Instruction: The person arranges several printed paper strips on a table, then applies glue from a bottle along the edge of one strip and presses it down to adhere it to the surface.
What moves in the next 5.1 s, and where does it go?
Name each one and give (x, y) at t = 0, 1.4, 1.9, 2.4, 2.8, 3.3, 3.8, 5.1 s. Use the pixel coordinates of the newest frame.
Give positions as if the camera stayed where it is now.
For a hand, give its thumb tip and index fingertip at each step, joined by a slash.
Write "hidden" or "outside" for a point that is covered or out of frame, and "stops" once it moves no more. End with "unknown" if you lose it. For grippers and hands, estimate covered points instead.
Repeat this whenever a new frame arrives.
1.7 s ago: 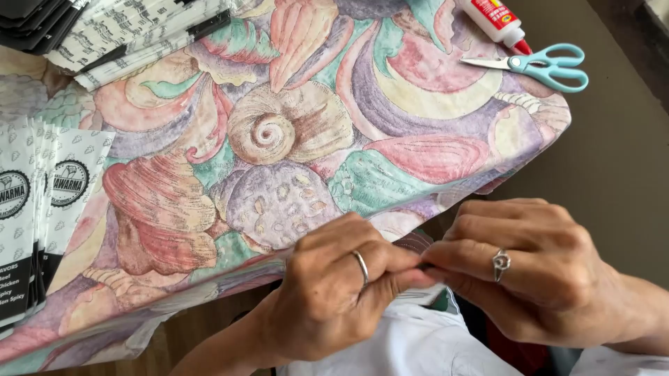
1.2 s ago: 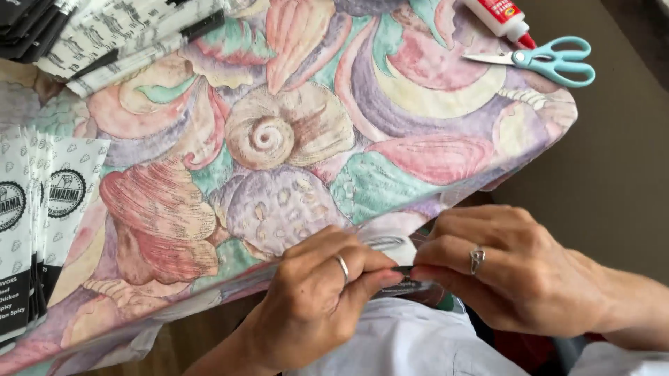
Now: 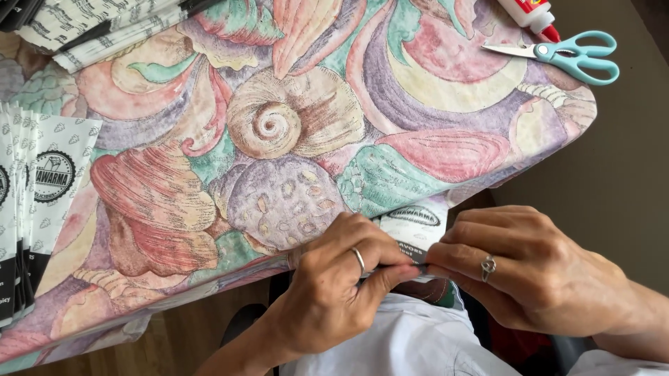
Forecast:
stack of folded paper wrappers: (412, 238) (395, 270) (325, 179) (328, 171) outside outside outside hidden
printed shawarma wrapper: (6, 217) (6, 217) (6, 217) (6, 217) (6, 217) (6, 217) (178, 167) (340, 126)
printed shawarma wrapper: hidden hidden hidden hidden hidden hidden (104, 182) (223, 142)
left hand: (419, 268)/(401, 268) (405, 274)/(378, 236) (250, 205)/(207, 181) (276, 191)/(244, 163) (137, 193)/(110, 167) (38, 213)/outside (183, 183)/(123, 167) (371, 216)/(366, 211)
right hand: (439, 270)/(426, 256) (427, 273)/(414, 252) (441, 156)/(444, 147) (408, 152)/(415, 142) outside unknown

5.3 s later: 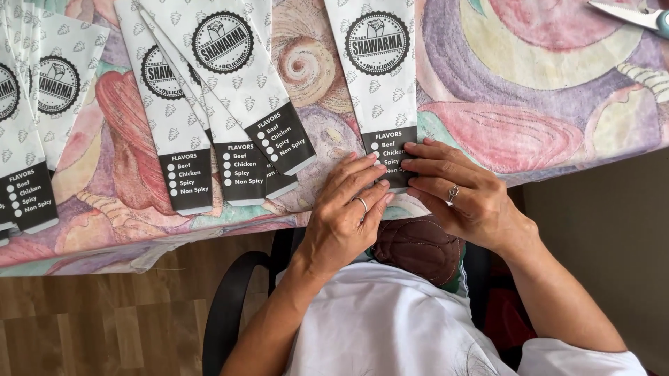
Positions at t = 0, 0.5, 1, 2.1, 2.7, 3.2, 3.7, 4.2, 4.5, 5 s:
printed shawarma wrapper: (379, 79) (379, 81) (382, 83) (512, 49) (584, 52) stops
printed shawarma wrapper: (237, 76) (237, 76) (237, 76) (260, 73) (396, 71) (391, 77) (394, 77) (397, 74) (448, 60) (507, 49)
left hand: (390, 191)/(388, 186) (388, 190)/(386, 189) (385, 180)/(385, 180) (350, 163)/(345, 126) (413, 188)/(407, 173) (400, 192)/(404, 182) (403, 175)/(406, 167) (394, 179)/(409, 155) (445, 172)/(461, 140) (497, 161)/(523, 120)
right hand: (411, 194)/(409, 185) (415, 196)/(413, 185) (409, 181)/(422, 187) (503, 152)/(498, 132) (432, 191)/(430, 168) (435, 193)/(431, 182) (414, 182)/(426, 172) (457, 169)/(445, 163) (569, 132)/(579, 113) (566, 141)/(581, 123)

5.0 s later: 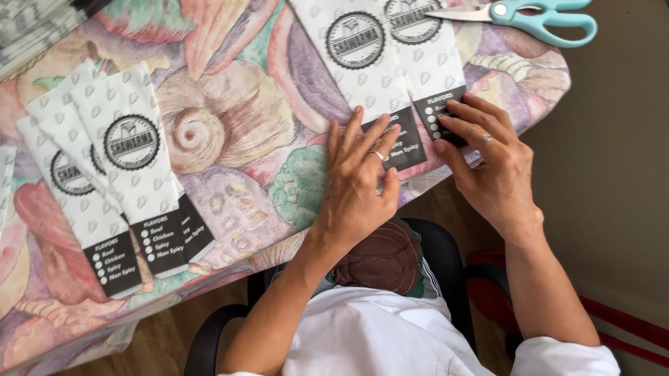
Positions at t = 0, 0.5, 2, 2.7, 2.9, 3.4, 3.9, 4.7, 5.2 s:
printed shawarma wrapper: (364, 71) (370, 83) stops
printed shawarma wrapper: (141, 172) (145, 178) (261, 129) (265, 125) (279, 117) (323, 92) (327, 100) stops
printed shawarma wrapper: (107, 172) (107, 172) (107, 172) (107, 172) (107, 172) (107, 172) (192, 150) (269, 117) (268, 121)
left hand: (389, 170)/(396, 129) (206, 251)/(190, 206) (301, 223)/(296, 217) (292, 212)/(295, 197) (303, 208)/(313, 182) (351, 183)/(359, 154) (252, 217)/(237, 186) (313, 213)/(308, 203) (309, 215)/(307, 212)
right hand: (437, 138)/(441, 120) (443, 138)/(446, 129) (318, 218)/(312, 212) (328, 205)/(317, 204) (384, 164)/(368, 160) (400, 163)/(392, 151) (363, 183)/(355, 176) (328, 213)/(319, 197) (326, 212)/(322, 203)

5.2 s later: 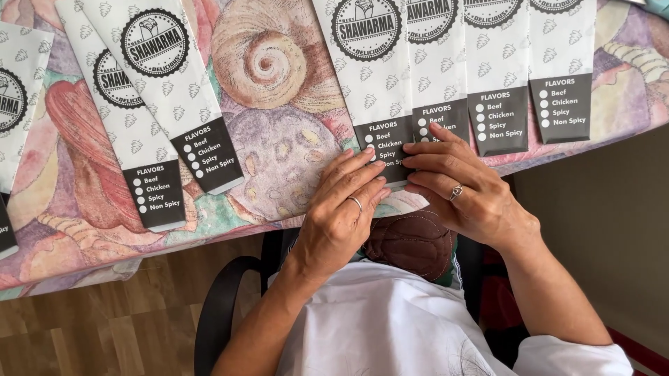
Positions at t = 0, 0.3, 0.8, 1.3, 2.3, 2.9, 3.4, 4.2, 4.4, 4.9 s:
printed shawarma wrapper: (172, 79) (172, 79) (172, 79) (289, 62) (317, 79) (316, 83) (319, 85) (326, 80) stops
printed shawarma wrapper: (133, 117) (133, 117) (133, 117) (133, 117) (133, 117) (133, 117) (133, 117) (268, 91) (263, 92) (245, 97)
left hand: (387, 187)/(385, 183) (385, 176)/(386, 175) (357, 179)/(376, 167) (314, 188)/(339, 130) (335, 199)/(331, 191) (330, 186)/(329, 190) (323, 183)/(327, 181) (291, 197)/(295, 145) (290, 181)/(291, 143) (283, 210)/(278, 199)
right hand: (408, 188)/(410, 177) (404, 175)/(411, 176) (409, 174)/(403, 171) (420, 177)/(393, 168) (350, 202)/(349, 185) (354, 188)/(358, 190) (346, 187)/(352, 183) (360, 189)/(337, 181) (359, 189)/(337, 182) (302, 216)/(296, 200)

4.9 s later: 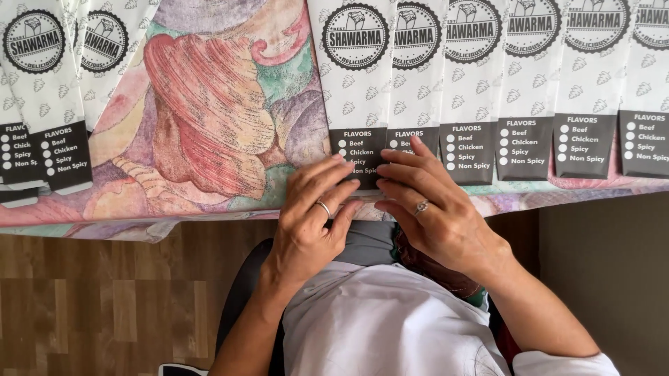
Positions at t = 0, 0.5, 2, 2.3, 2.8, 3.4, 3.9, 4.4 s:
printed shawarma wrapper: hidden hidden (163, 92) (280, 94) (309, 90) stops
printed shawarma wrapper: hidden hidden (122, 85) (236, 89) (258, 86) (232, 93) stops
printed shawarma wrapper: hidden hidden (101, 84) (206, 90) (211, 86) (176, 93) (178, 100) (178, 100)
left hand: (360, 195)/(358, 183) (351, 192)/(353, 185) (176, 118)/(125, 78) (294, 123)/(238, 75) (261, 124)/(232, 80) (265, 173)/(227, 114) (297, 199)/(293, 194) (301, 187)/(295, 184)
right hand: (380, 203)/(379, 186) (374, 196)/(376, 191) (378, 185)/(370, 181) (385, 189)/(360, 181) (367, 195)/(344, 188) (316, 205)/(312, 187) (323, 200)/(320, 199) (318, 189)/(322, 192)

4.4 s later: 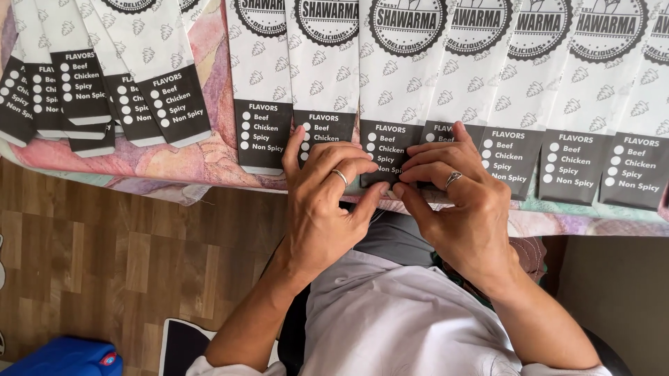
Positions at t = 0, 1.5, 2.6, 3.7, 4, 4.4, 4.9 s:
printed shawarma wrapper: (261, 59) (261, 59) (261, 59) (268, 68) (266, 74) stops
left hand: (379, 175)/(375, 171) (324, 184)/(321, 176) (276, 165)/(285, 146) (262, 177)/(260, 166) (262, 177)/(258, 172) (254, 161)/(253, 162) (231, 165)/(245, 155)
right hand: (396, 180)/(404, 184) (338, 188)/(341, 182) (349, 173)/(346, 177) (272, 184)/(280, 172) (277, 180)/(282, 177) (282, 169)/(285, 170) (294, 170)/(291, 173)

